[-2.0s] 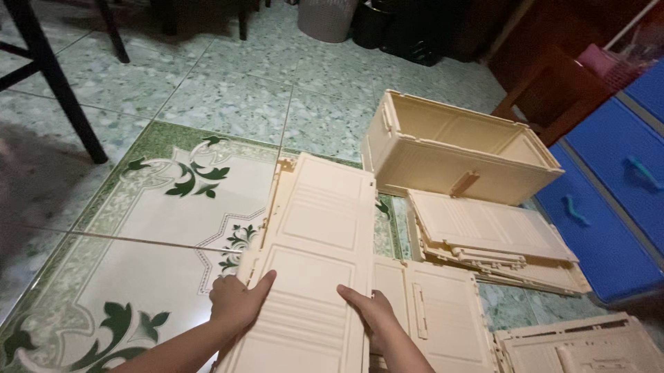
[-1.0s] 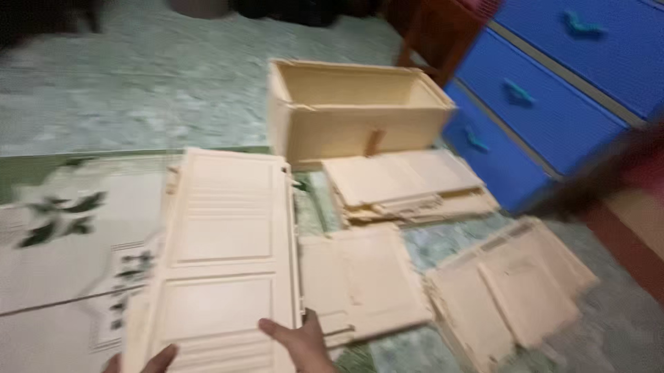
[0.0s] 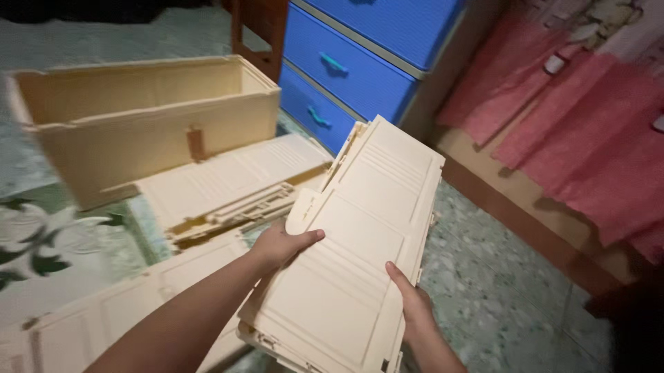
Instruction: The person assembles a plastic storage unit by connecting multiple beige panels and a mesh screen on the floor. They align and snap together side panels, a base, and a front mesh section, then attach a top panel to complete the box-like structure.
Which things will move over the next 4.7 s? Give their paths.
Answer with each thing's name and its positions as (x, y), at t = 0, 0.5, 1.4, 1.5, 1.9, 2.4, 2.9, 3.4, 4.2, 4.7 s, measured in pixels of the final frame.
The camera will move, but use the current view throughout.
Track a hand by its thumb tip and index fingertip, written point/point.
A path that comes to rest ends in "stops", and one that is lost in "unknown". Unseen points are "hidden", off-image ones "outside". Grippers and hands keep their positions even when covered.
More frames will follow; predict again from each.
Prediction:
stack of folded beige panels: (353, 236) (384, 231) (384, 232) (385, 230) (389, 234) (390, 227) (390, 227) (390, 227) (390, 227) hidden
left hand: (320, 237)/(305, 237) (363, 219)/(337, 216) (368, 209)/(337, 196) (366, 212)/(336, 201) (363, 209)/(330, 190) (336, 221)/(303, 199) (278, 238)/(258, 223) outside outside outside
right hand: (391, 268)/(385, 274) (413, 253)/(404, 261) (404, 241)/(428, 253) (406, 239)/(443, 253) (399, 239)/(449, 240) (369, 246)/(408, 230) (372, 240)/(409, 223) (152, 354)/(147, 308) outside/(86, 344) outside

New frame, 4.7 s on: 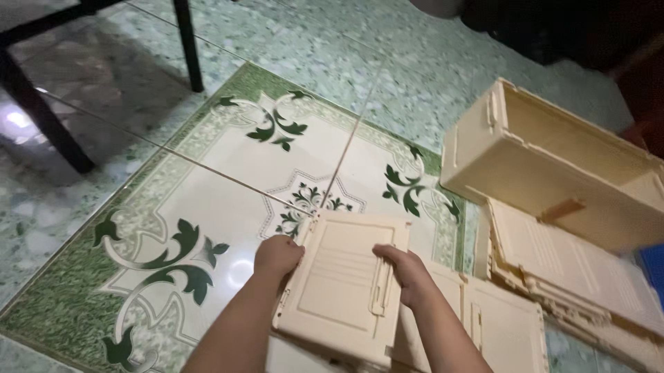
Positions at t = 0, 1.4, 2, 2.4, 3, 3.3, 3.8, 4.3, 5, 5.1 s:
left hand: (303, 250)/(297, 256) (313, 234)/(310, 234) (313, 235)/(310, 233) (313, 234)/(311, 232) (311, 236)/(308, 234) (313, 232)/(309, 232) (310, 232)/(306, 235) (316, 235)/(310, 237) (311, 241)/(308, 237) (311, 240)/(309, 238)
right hand: (379, 247)/(375, 250) (325, 223)/(355, 221) (327, 216)/(357, 225) (323, 216)/(356, 222) (337, 224)/(359, 222) (334, 224)/(346, 213) (333, 222)/(345, 214) (355, 238)/(377, 221) (377, 294)/(387, 281) (376, 292)/(389, 280)

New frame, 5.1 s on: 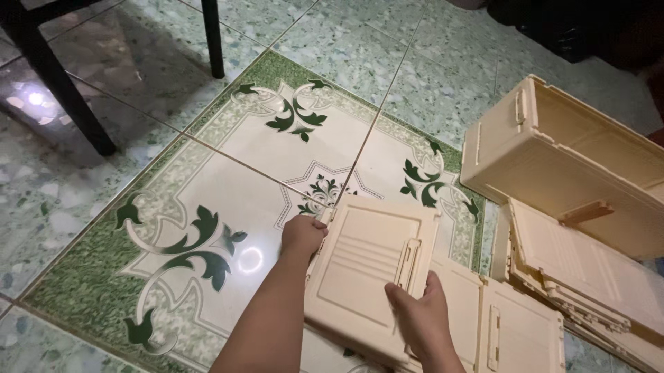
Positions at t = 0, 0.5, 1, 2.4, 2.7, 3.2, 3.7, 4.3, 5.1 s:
small beige side panel with handle: (371, 271) (372, 269) (381, 257) (266, 191) (237, 228) (229, 222) stops
small beige side panel with handle: (524, 332) (524, 332) (524, 332) (524, 332) (524, 332) (524, 332) (524, 332) (553, 366) (545, 362)
left hand: (325, 232)/(323, 230) (326, 231)/(323, 229) (322, 228)/(321, 228) (245, 183)/(224, 173) (207, 219)/(187, 207) (272, 213)/(263, 187) (468, 314)/(456, 301) (519, 334)/(495, 302) (513, 335)/(496, 301)
right hand: (390, 287)/(403, 277) (390, 281)/(404, 266) (387, 274)/(412, 255) (361, 266)/(363, 248) (316, 246)/(325, 231) (388, 281)/(388, 268) (530, 344)/(542, 336) (544, 345)/(541, 342) (543, 349)/(540, 347)

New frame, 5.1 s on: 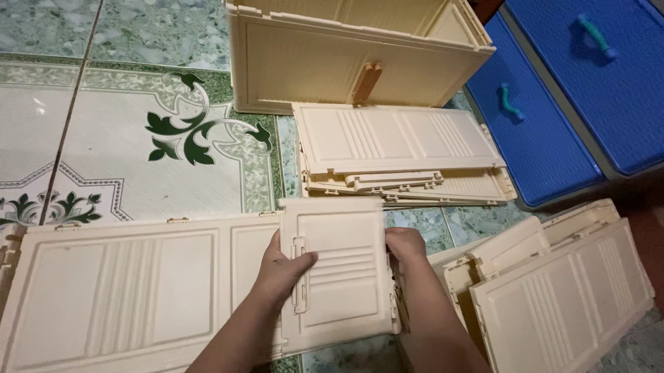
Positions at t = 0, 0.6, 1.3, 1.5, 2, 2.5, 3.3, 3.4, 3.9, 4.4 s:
small beige side panel with handle: (337, 271) (337, 270) (348, 263) (333, 260) (201, 254) outside outside stops
long beige ribbed panel: (197, 290) (197, 290) (197, 290) (197, 290) (197, 290) (197, 290) (197, 290) (197, 290) (202, 281) (203, 264)
left hand: (314, 255)/(298, 225) (311, 250)/(291, 231) (328, 245)/(315, 231) (304, 226)/(284, 213) (149, 218)/(143, 214) outside outside (11, 314)/(3, 280) (67, 309)/(72, 295) (28, 321)/(23, 289)
right hand: (381, 236)/(380, 233) (384, 225)/(383, 233) (396, 233)/(385, 241) (392, 229)/(381, 239) (271, 219)/(273, 211) outside outside outside/(36, 303) outside/(55, 327) (65, 301)/(29, 252)

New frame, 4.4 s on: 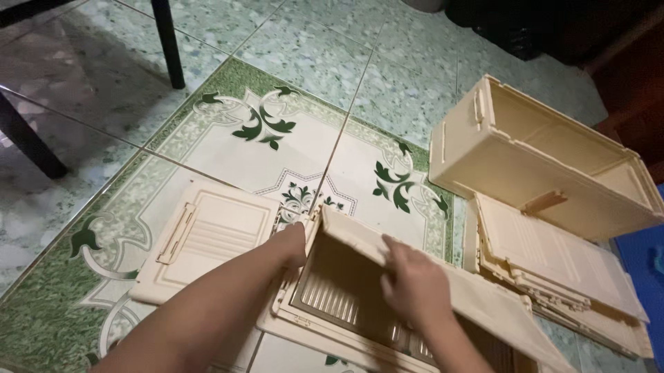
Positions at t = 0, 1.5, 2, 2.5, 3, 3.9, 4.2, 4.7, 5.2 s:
long beige ribbed panel: (441, 290) (411, 306) (413, 309) (416, 309) (418, 309) (413, 306) (418, 308) (413, 311) (415, 301)
left hand: (296, 268)/(292, 246) (309, 276)/(322, 256) (314, 228)/(307, 238) (311, 239)/(306, 243) (321, 237)/(316, 246) (329, 252)/(327, 244) (334, 249)/(335, 245) (333, 244)/(311, 231) (337, 226)/(335, 210)
right hand: (387, 275)/(384, 239) (334, 306)/(326, 273) (337, 311)/(325, 275) (336, 312)/(322, 275) (340, 310)/(323, 273) (365, 338)/(356, 291) (364, 343)/(358, 290) (376, 361)/(395, 312) outside/(486, 369)

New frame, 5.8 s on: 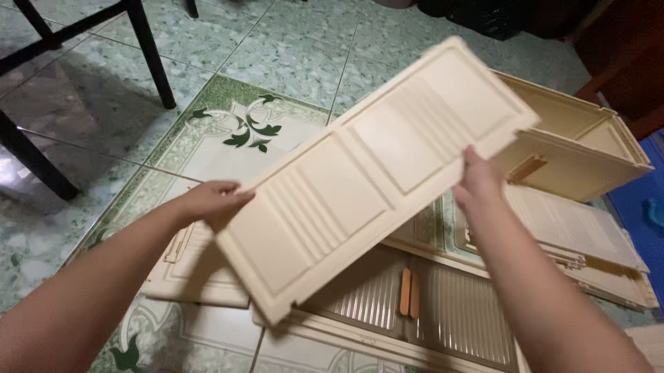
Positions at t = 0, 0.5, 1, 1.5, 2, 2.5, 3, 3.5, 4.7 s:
long beige ribbed panel: (368, 176) (275, 188) (236, 209) (254, 206) stops
beige frame with clear ribbed doors and orange handles: (407, 295) (407, 295) (407, 295) (407, 295) (407, 295) (471, 316) (480, 307) (466, 310) (445, 315)
left hand: (254, 198)/(245, 201) (206, 190)/(201, 203) (177, 216)/(162, 223) (198, 245)/(183, 246) (289, 237)/(279, 230) (319, 318)/(312, 293) (348, 257)/(342, 235) (312, 253)/(308, 230) (340, 258)/(353, 230)
right hand: (467, 150)/(467, 147) (388, 237)/(379, 234) (397, 257)/(381, 248) (416, 280)/(410, 271) (414, 331)/(419, 308) (398, 312)/(403, 311) (411, 304)/(419, 310) (420, 307)/(431, 310) (414, 327)/(425, 330)

